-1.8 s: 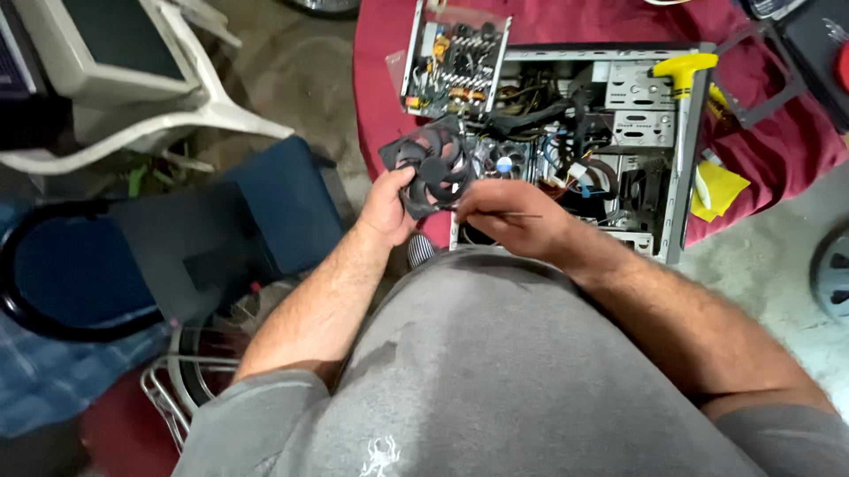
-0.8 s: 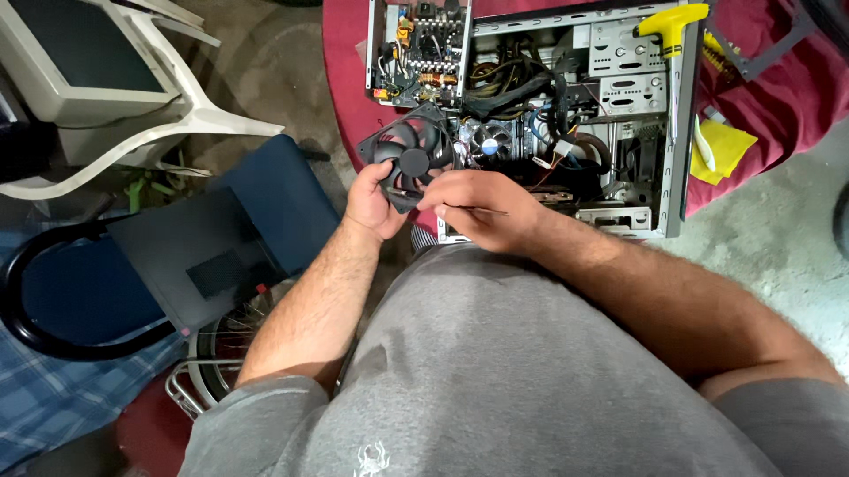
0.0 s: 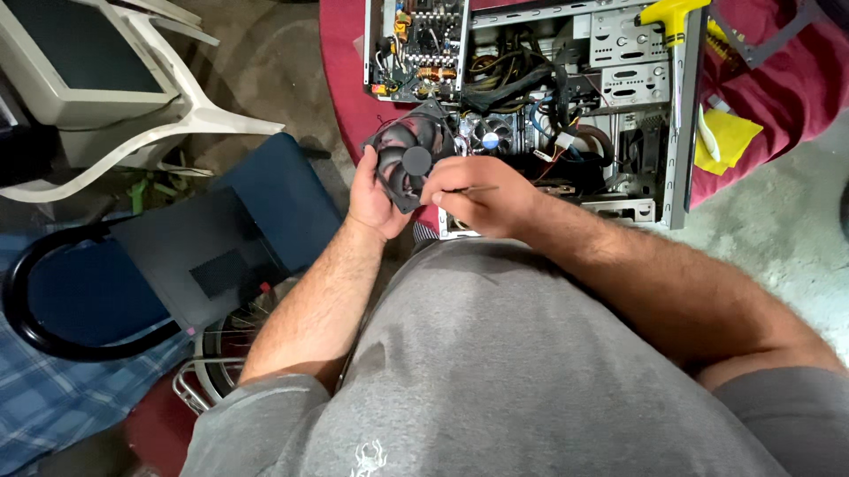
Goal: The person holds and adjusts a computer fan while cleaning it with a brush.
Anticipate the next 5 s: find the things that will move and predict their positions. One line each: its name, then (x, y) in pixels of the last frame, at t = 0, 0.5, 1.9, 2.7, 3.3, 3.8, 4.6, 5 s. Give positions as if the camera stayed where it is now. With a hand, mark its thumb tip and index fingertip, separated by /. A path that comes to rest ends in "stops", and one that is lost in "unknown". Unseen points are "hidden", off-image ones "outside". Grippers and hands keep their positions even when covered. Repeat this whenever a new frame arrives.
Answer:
black computer fan: (414, 158) (414, 158) (420, 165) (429, 163) (431, 164) (427, 159) (425, 162) (425, 170)
thin paintbrush: (448, 191) (443, 191) (494, 197) (494, 195) (503, 187) (499, 199) (507, 196) (506, 181)
left hand: (372, 143)/(413, 143) (364, 143)/(417, 142) (421, 174)/(410, 168) (443, 193)/(423, 167) (447, 185)/(432, 165) (435, 183)/(426, 168) stops
right hand: (435, 189)/(425, 202) (428, 191)/(417, 201) (488, 197)/(476, 194) (486, 190)/(470, 188) (490, 183)/(479, 178) (491, 195)/(482, 197) (496, 192)/(484, 196) (495, 179)/(488, 183)

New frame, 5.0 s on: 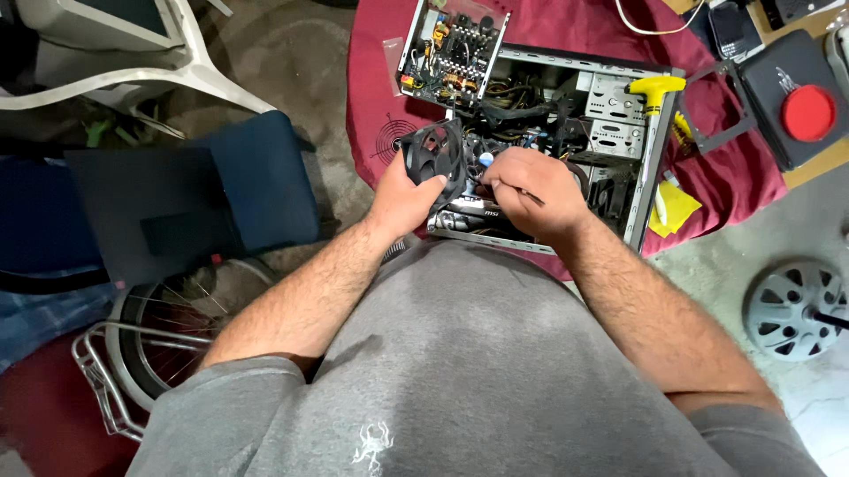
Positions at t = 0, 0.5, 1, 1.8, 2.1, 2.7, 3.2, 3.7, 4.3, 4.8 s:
thin paintbrush: (504, 184) (502, 171) (486, 181) (487, 191) (488, 192) (495, 174) (496, 170) (499, 148) (505, 194) (483, 195)
left hand: (442, 175)/(432, 162) (444, 175)/(435, 158) (443, 175)/(438, 157) (447, 182)/(439, 158) (447, 179)/(441, 155) (443, 177)/(433, 155) (436, 178)/(430, 159) (434, 172)/(428, 152) (410, 157)/(415, 141) (402, 159)/(409, 149)
right hand: (495, 180)/(487, 183) (488, 169)/(480, 164) (475, 181)/(473, 177) (473, 183)/(468, 177) (472, 189)/(467, 181) (483, 175)/(474, 169) (481, 163)/(474, 161) (487, 141)/(476, 134) (487, 185)/(477, 192) (468, 186)/(456, 184)

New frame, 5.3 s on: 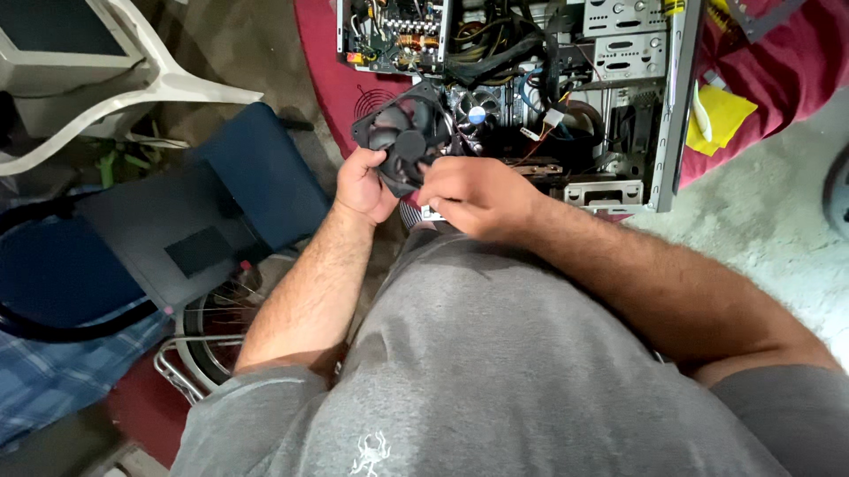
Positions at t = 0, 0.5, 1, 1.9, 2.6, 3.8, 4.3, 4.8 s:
black computer fan: (406, 140) (431, 136) (438, 127) (410, 138) (405, 135) (410, 142) (406, 139) (403, 139)
thin paintbrush: (444, 197) (524, 103) (497, 112) (489, 125) (524, 105) (496, 111) (470, 126) (458, 174)
left hand: (388, 158)/(394, 129) (437, 168)/(414, 124) (448, 182)/(443, 127) (394, 161)/(385, 118) (389, 156)/(380, 122) (390, 161)/(384, 129) (385, 152)/(382, 127) (381, 150)/(380, 121)
right hand: (427, 200)/(416, 205) (483, 151)/(499, 105) (456, 142)/(475, 93) (480, 114)/(462, 108) (505, 96)/(495, 113) (466, 110)/(470, 114) (444, 129)/(431, 129) (439, 171)/(419, 189)

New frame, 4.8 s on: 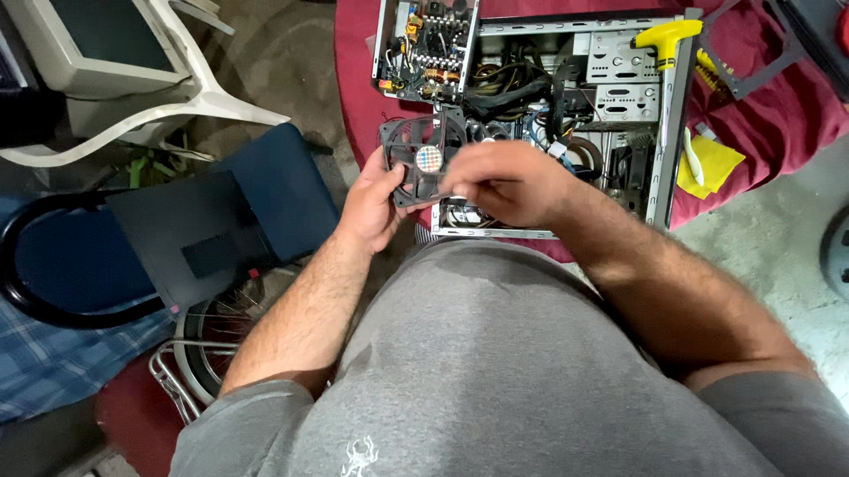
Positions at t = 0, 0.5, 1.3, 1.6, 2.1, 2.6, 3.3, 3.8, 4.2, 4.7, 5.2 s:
thin paintbrush: (475, 184) (467, 189) (455, 189) (457, 180) (451, 166) (494, 176) (483, 201) (493, 200) (487, 198) (495, 191) (496, 194)
left hand: (404, 167)/(405, 142) (398, 166)/(400, 143) (384, 155)/(396, 144) (377, 152)/(406, 154) (376, 145)/(417, 157) (405, 163)/(406, 148) (407, 171)/(407, 146) stops
right hand: (459, 180)/(439, 195) (447, 184)/(441, 199) (435, 187)/(424, 205) (437, 174)/(427, 189) (446, 164)/(427, 173) (458, 188)/(458, 201) (461, 197)/(458, 211) (463, 202)/(461, 214) (464, 197)/(465, 204) (483, 188)/(484, 197) (478, 187)/(471, 203)

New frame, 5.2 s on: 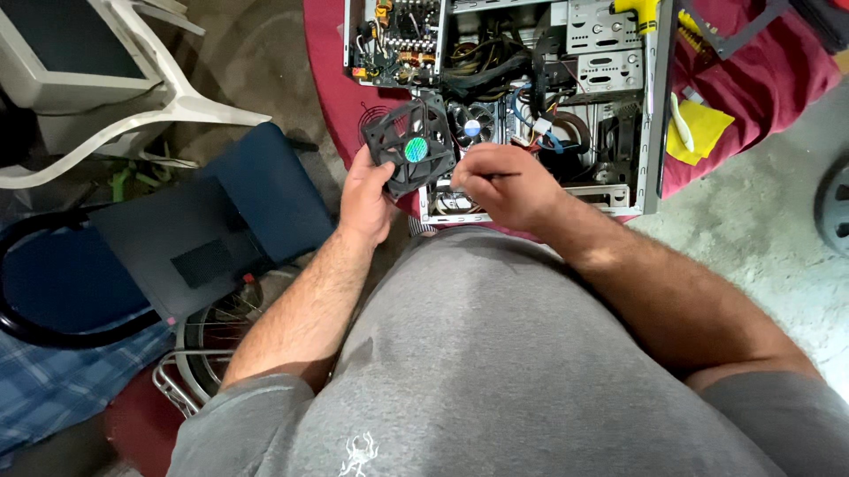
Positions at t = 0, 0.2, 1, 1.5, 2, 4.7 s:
thin paintbrush: (483, 176) (478, 181) (473, 179) (472, 179) (460, 173) (580, 171)
left hand: (392, 164)/(386, 138) (392, 162)/(386, 137) (390, 163)/(384, 138) (395, 164)/(387, 138) (405, 165)/(395, 136) (374, 171)/(380, 151)
right hand: (463, 171)/(458, 187) (458, 180)/(456, 195) (473, 178)/(458, 185) (462, 179)/(449, 183) (455, 170)/(438, 180) (602, 205)/(604, 194)

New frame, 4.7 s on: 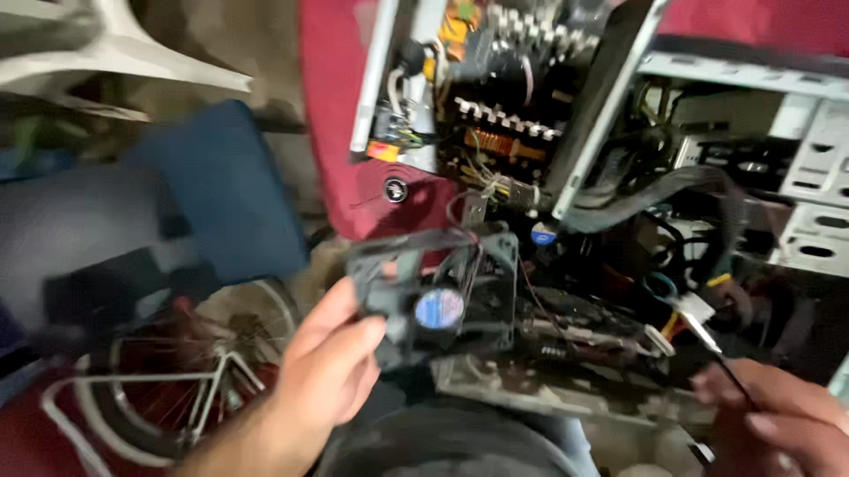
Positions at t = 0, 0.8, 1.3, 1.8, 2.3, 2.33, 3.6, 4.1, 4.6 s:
black computer fan: (435, 302) (463, 306) (470, 317) (444, 303) (458, 296) (457, 294) (459, 308) (478, 273) (459, 273)
thin paintbrush: (723, 364) outside outside (687, 465) outside outside outside outside outside
left hand: (380, 323)/(395, 265) (414, 329)/(420, 291) (424, 334)/(432, 283) (399, 312)/(414, 271) (420, 305)/(436, 272) (419, 304)/(435, 271) (412, 320)/(432, 294) (432, 277)/(438, 242) (412, 278)/(416, 240)
right hand: (769, 463)/(766, 428) outside (615, 463)/(589, 473) (645, 467)/(606, 424) outside outside outside outside outside

